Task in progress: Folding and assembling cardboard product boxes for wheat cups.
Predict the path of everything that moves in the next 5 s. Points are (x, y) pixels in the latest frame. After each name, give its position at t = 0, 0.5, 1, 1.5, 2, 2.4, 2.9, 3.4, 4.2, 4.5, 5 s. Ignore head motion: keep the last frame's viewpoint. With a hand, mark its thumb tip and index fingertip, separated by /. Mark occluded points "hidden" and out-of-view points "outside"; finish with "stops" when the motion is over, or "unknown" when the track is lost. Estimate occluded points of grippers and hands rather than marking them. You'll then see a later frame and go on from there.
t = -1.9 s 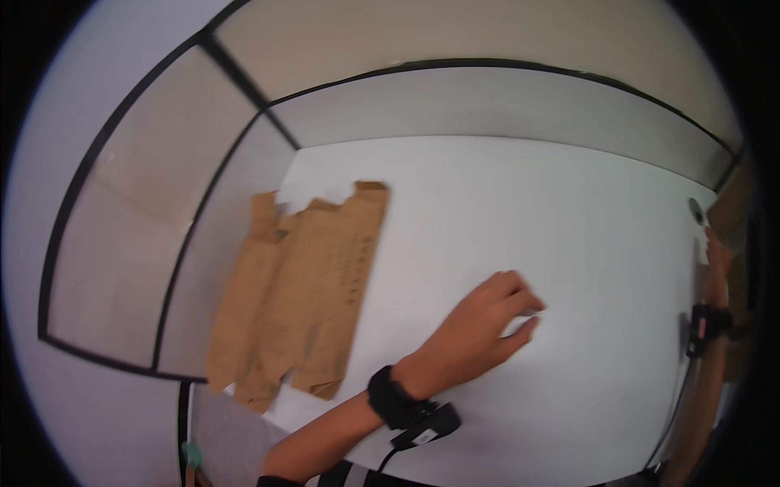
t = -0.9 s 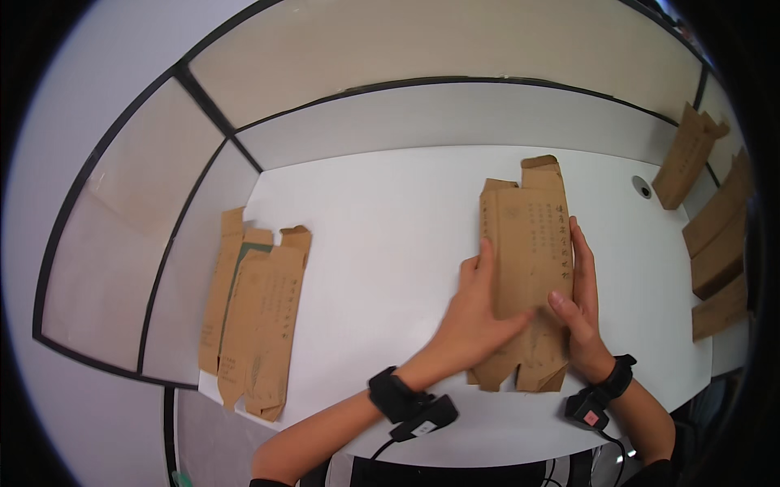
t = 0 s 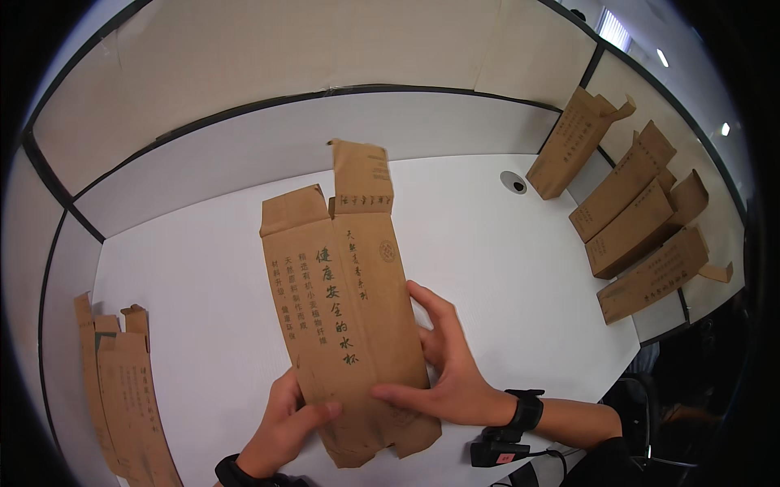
brown cardboard cup box with green panel: (351, 314) (332, 315) (299, 296) (317, 287) (341, 265) (340, 264) (345, 270) (340, 266) (336, 271) (299, 290) (307, 292)
left hand: (341, 395)/(342, 358) (350, 382)/(310, 317) (367, 408)/(248, 302) (364, 400)/(277, 299) (332, 376)/(323, 352) (328, 375)/(314, 358) (330, 375)/(326, 364) (330, 379)/(298, 313) (332, 381)/(340, 362) (362, 401)/(347, 360) (355, 392)/(337, 334)
right hand: (375, 390)/(395, 286) (386, 353)/(416, 272) (370, 392)/(375, 295) (388, 376)/(372, 335) (420, 341)/(406, 325) (436, 328)/(404, 321) (441, 303)/(419, 328) (428, 339)/(424, 324) (390, 358)/(393, 287) (390, 354)/(388, 296) (396, 375)/(379, 318)

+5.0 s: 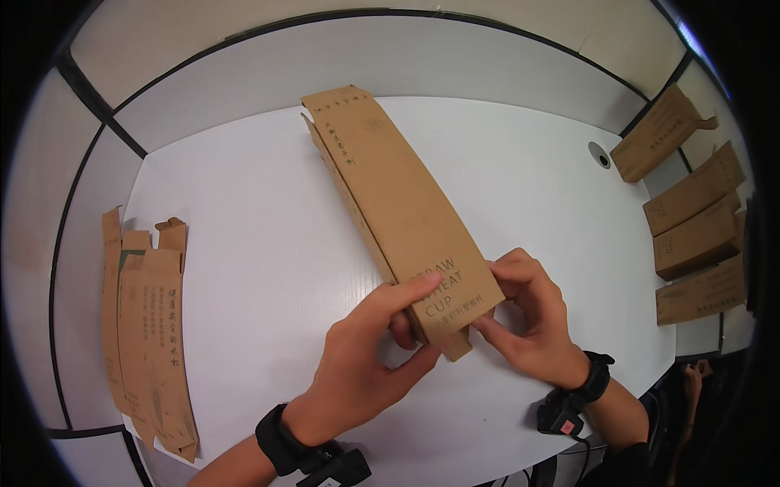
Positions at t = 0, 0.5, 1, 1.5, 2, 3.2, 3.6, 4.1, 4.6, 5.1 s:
brown cardboard cup box with green panel: (400, 217) (407, 214) (446, 221) (457, 219) (450, 189) (554, 179) (523, 215) (494, 395) (612, 333) (587, 400)
left hand: (429, 341)/(436, 269) (432, 344)/(429, 281) (440, 357)/(448, 295) (434, 345)/(434, 279) (417, 339)/(419, 284) (438, 364)/(422, 268) (444, 369)/(412, 287) (419, 320)/(404, 271) (441, 394)/(417, 241) (447, 400)/(470, 307)
right hand: (473, 328)/(477, 260) (457, 350)/(479, 242) (461, 325)/(491, 246) (472, 331)/(486, 247) (458, 340)/(468, 261) (485, 346)/(502, 217) (457, 352)/(460, 272) (470, 373)/(463, 265) (482, 386)/(487, 305) (487, 358)/(479, 305)

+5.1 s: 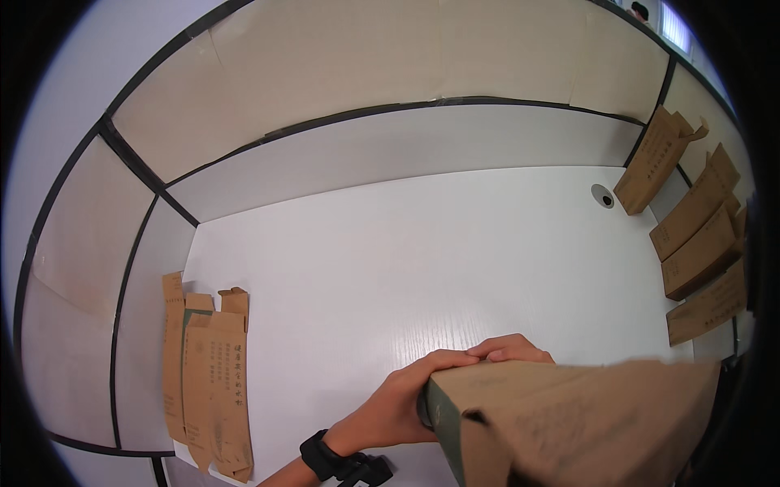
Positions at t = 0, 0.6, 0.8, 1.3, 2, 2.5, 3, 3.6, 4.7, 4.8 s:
brown cardboard cup box with green panel: (536, 420) (504, 436) (507, 439) (537, 402) (667, 205) (663, 191) (664, 208) stops
brown cardboard cup box with green panel: (174, 359) (174, 359) (174, 359) (174, 359) (174, 359) (185, 377) (165, 359) (446, 308) (433, 305) (434, 303)
left hand: (462, 430)/(477, 354) (457, 440)/(475, 366) (457, 441)/(477, 368) (456, 422)/(463, 347) outside (230, 421)/(183, 385) (187, 385)/(153, 362) (446, 335)/(417, 312) (451, 385)/(391, 299) (465, 399)/(405, 299)
right hand: (493, 394)/(483, 353) (479, 431)/(478, 375) (479, 430)/(480, 377) (479, 420)/(484, 362) (627, 220)/(649, 220) (631, 222)/(645, 234) (600, 231)/(610, 220) (486, 330)/(462, 318) (485, 380)/(498, 296) (493, 369)/(502, 294)

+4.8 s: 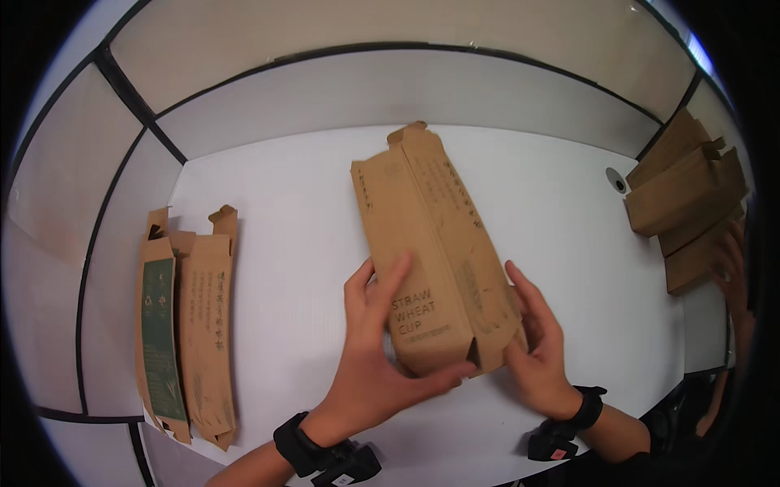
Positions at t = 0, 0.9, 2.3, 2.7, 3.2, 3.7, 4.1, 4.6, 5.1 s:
brown cardboard cup box with green panel: (435, 256) (421, 251) (416, 246) (386, 256) (407, 232) (443, 213) (528, 342) (445, 387) (461, 395)
left hand: (456, 371)/(403, 247) (436, 351)/(406, 288) (458, 373)/(441, 329) (448, 372)/(436, 335) (442, 348)/(404, 288) (449, 381)/(396, 284) (433, 358)/(423, 273) (418, 316)/(422, 286) (449, 365)/(432, 303)
right hand: (490, 341)/(509, 259) (476, 384)/(450, 366) (488, 336)/(509, 264) (446, 398)/(455, 311) (483, 350)/(494, 277) (480, 348)/(494, 311) (487, 360)/(495, 306) (456, 379)/(466, 295) (457, 380)/(467, 300)

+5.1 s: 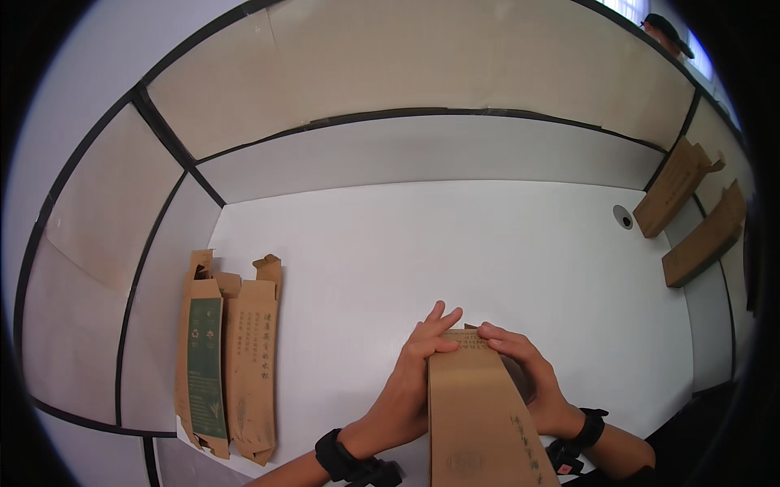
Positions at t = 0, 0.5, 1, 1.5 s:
left hand: (472, 394)/(458, 341) (478, 404)/(461, 361) (479, 416)/(463, 376) (478, 416)/(462, 375)
right hand: (478, 406)/(487, 339) (480, 415)/(495, 356) (478, 422)/(500, 368) (479, 421)/(500, 369)

